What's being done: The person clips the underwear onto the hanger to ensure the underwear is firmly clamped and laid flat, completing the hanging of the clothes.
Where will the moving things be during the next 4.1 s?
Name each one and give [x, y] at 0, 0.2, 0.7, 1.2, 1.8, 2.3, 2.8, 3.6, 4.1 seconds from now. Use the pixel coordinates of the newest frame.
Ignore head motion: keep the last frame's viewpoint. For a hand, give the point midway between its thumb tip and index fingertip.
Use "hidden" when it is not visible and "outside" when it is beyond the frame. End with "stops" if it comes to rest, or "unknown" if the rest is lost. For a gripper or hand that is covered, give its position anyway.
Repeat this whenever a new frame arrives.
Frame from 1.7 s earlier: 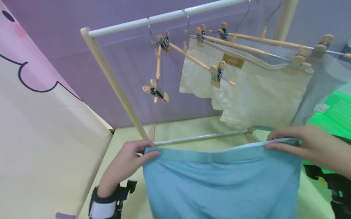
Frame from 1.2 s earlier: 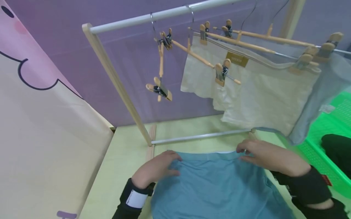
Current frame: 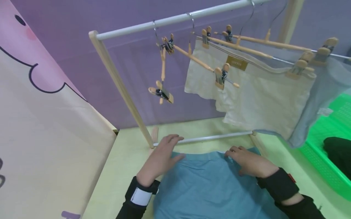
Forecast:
left hand: [185, 146] [168, 124] [133, 110] [149, 119] stops
right hand: [232, 167] [233, 166] [232, 167] [232, 167] [232, 167] [220, 134] [220, 96] [219, 74] [226, 67]

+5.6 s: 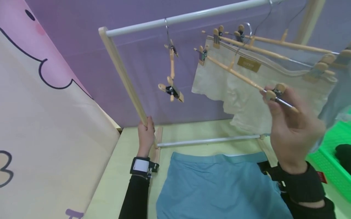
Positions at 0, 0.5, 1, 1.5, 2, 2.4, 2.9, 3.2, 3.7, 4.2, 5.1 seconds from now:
wooden clip hanger: [233, 72] [228, 97] [214, 119] [206, 137] [207, 145] [209, 149] [210, 151] [210, 150] [210, 151] [213, 148] [213, 149]
left hand: [152, 121] [153, 120] [153, 120] [153, 120] [153, 121] [153, 121] [153, 120] [153, 121] [170, 156] [177, 168] [249, 141]
right hand: [271, 94] [269, 112] [253, 126] [239, 133] [237, 138] [240, 144] [240, 149] [239, 151] [241, 151] [243, 147] [244, 146]

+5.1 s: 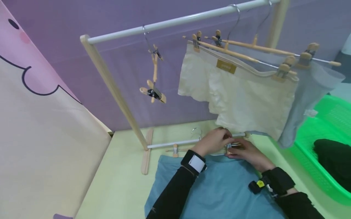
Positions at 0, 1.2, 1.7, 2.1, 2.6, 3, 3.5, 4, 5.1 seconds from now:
left hand: [234, 139] [232, 145] [232, 143] [231, 144] [230, 140] [230, 140] [231, 142] [229, 143] [167, 157]
right hand: [230, 145] [230, 149] [234, 151] [240, 154] [235, 156] [233, 153] [233, 147] [235, 146] [236, 147]

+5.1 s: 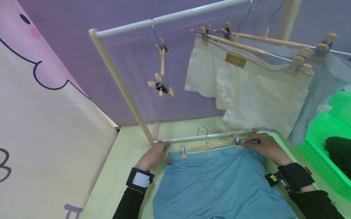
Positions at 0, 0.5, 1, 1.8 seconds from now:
teal boxer briefs: [214, 186] [212, 184] [207, 184] [205, 184]
left hand: [173, 153] [174, 158] [174, 160] [174, 160]
right hand: [243, 144] [234, 147] [197, 143] [180, 154]

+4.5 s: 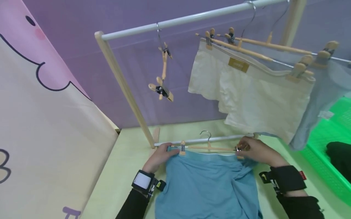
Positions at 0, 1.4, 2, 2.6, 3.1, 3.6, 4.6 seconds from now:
teal boxer briefs: [208, 187] [207, 187] [205, 186] [204, 186] [204, 180] [209, 163] [222, 112]
wooden clip hanger: [210, 148] [206, 147] [204, 148] [201, 147] [202, 141] [206, 125] [219, 75]
left hand: [179, 148] [174, 148] [151, 140] [153, 136] stops
right hand: [237, 150] [234, 150] [231, 149] [227, 148] [227, 142] [233, 130] [254, 94]

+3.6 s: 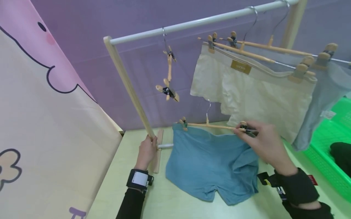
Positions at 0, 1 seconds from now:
teal boxer briefs: [213, 163] [225, 113]
wooden clip hanger: [210, 126] [222, 77]
right hand: [236, 131] [257, 94]

